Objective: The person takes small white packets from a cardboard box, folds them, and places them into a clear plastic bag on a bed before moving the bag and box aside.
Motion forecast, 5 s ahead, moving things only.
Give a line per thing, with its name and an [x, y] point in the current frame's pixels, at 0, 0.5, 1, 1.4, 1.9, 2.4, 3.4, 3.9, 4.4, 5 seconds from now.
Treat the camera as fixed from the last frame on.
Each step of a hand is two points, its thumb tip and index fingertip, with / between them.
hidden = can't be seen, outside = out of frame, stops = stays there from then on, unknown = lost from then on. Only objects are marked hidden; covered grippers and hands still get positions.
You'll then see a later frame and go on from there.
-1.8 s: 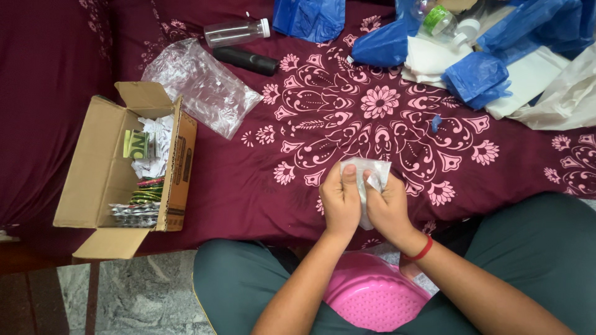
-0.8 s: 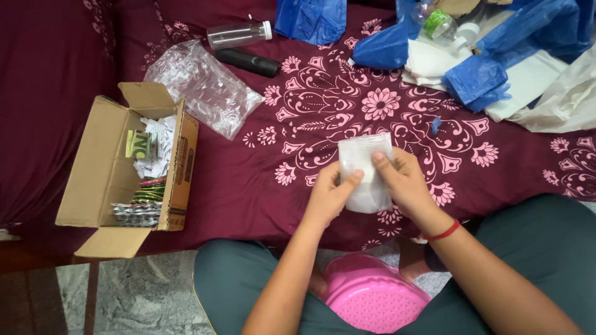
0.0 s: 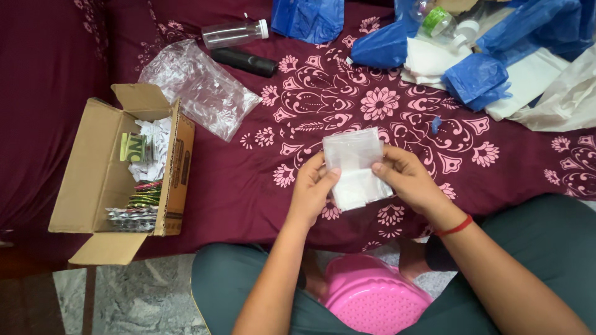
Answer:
small white plastic packet: [357, 168] [360, 183] [361, 180] [359, 180] [356, 174] [360, 181] [353, 177] [358, 169] stops
left hand: [337, 170]/[342, 154] [337, 173]/[340, 171] [336, 170]/[346, 161] [333, 174]/[341, 174] [330, 169]/[339, 167] [363, 183]/[362, 172] [341, 163]/[345, 175] [353, 165]/[351, 174] [354, 167]/[353, 180] [355, 167]/[354, 178]
right hand: [373, 166]/[362, 158] [378, 167]/[375, 166] [378, 167]/[376, 166] [373, 173]/[366, 172] [369, 176]/[363, 166] [374, 170]/[365, 151] [356, 183]/[352, 178] [362, 167]/[356, 170] stops

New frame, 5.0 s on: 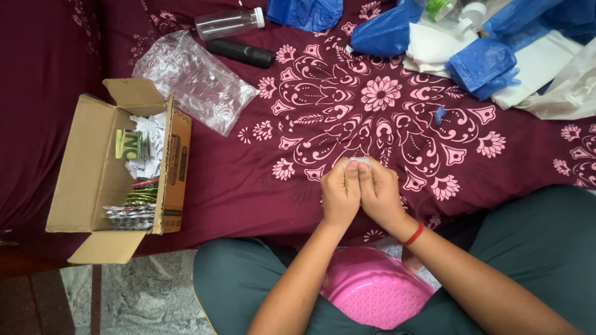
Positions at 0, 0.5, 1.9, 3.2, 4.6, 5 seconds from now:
small white plastic packet: [359, 162] [353, 174] [357, 163] [356, 161] [363, 172] [364, 171]
left hand: [354, 161]/[355, 173] [340, 155]/[350, 158] [347, 161]/[354, 153] [344, 164]/[347, 157] [355, 159]/[353, 174] [356, 160]/[352, 176]
right hand: [360, 164]/[353, 165] [360, 166]/[351, 159] [368, 162]/[357, 150] [370, 167]/[362, 163] [361, 164]/[366, 173] [362, 164]/[365, 177]

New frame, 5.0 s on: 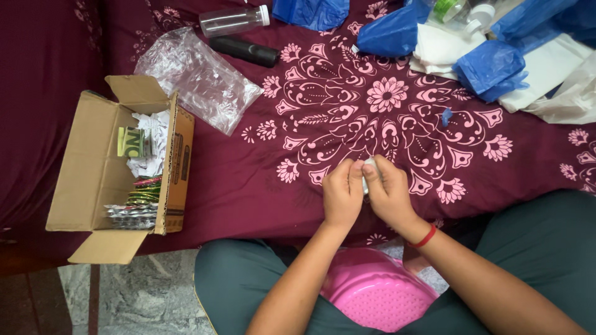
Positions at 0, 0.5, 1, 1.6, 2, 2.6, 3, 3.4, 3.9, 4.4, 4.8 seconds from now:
small white plastic packet: [368, 172] [371, 168] [364, 156] [362, 158] [358, 157] [363, 161] [365, 161] [368, 167] [365, 163] [363, 165] [309, 148]
left hand: [360, 161]/[355, 177] [359, 160]/[362, 171] [357, 161]/[361, 162] [353, 160]/[356, 156] [356, 164]/[356, 154] [353, 163]/[354, 154] [352, 162]/[357, 150] [349, 164]/[360, 165] [365, 167]/[358, 155] [361, 170]/[356, 167] [298, 163]/[292, 156]
right hand: [366, 165]/[368, 178] [368, 159]/[368, 164] [368, 162]/[361, 150] [369, 161]/[366, 152] [372, 159]/[364, 141] [373, 160]/[368, 148] [375, 161]/[370, 152] [384, 159]/[375, 164] [369, 165]/[365, 158] [371, 168]/[364, 162] [371, 173]/[370, 144]

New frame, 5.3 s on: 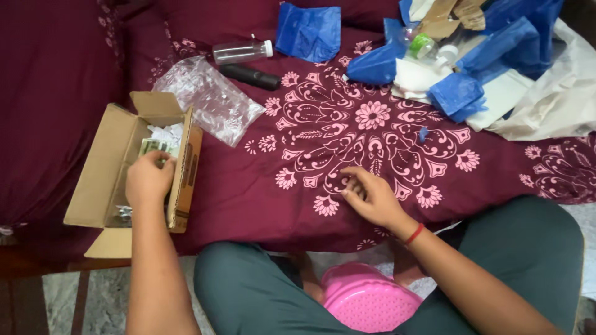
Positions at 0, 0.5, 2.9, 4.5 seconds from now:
small white plastic packet: [229, 147] [164, 143] [129, 149] [129, 149]
clear plastic bag: [210, 100] [210, 100] [210, 100] [384, 121]
left hand: [172, 158]/[164, 155] [149, 146]/[145, 144] [349, 159]/[337, 144] [410, 195]/[408, 158]
right hand: [345, 193]/[342, 172] [343, 194]/[339, 180] [458, 7]/outside [432, 60]/outside

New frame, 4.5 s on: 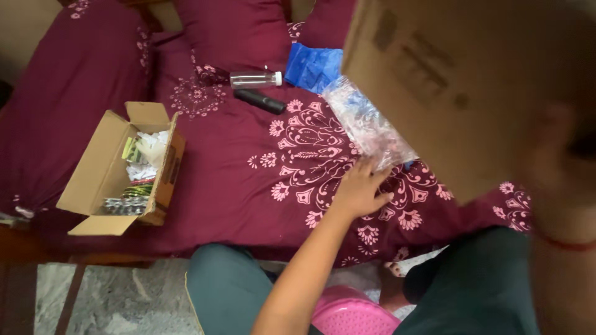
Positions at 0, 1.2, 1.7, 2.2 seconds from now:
clear plastic bag: [368, 124] [377, 114] [347, 164] [333, 165]
large empty cardboard box: [466, 88] [193, 132] [185, 132] [185, 132]
left hand: [393, 195]/[393, 162] [252, 184]/[256, 181] [330, 196]/[329, 185] [329, 196]/[315, 182]
right hand: [371, 51]/[373, 1] [411, 139]/[430, 123] [367, 198]/[372, 178] [365, 195]/[364, 180]

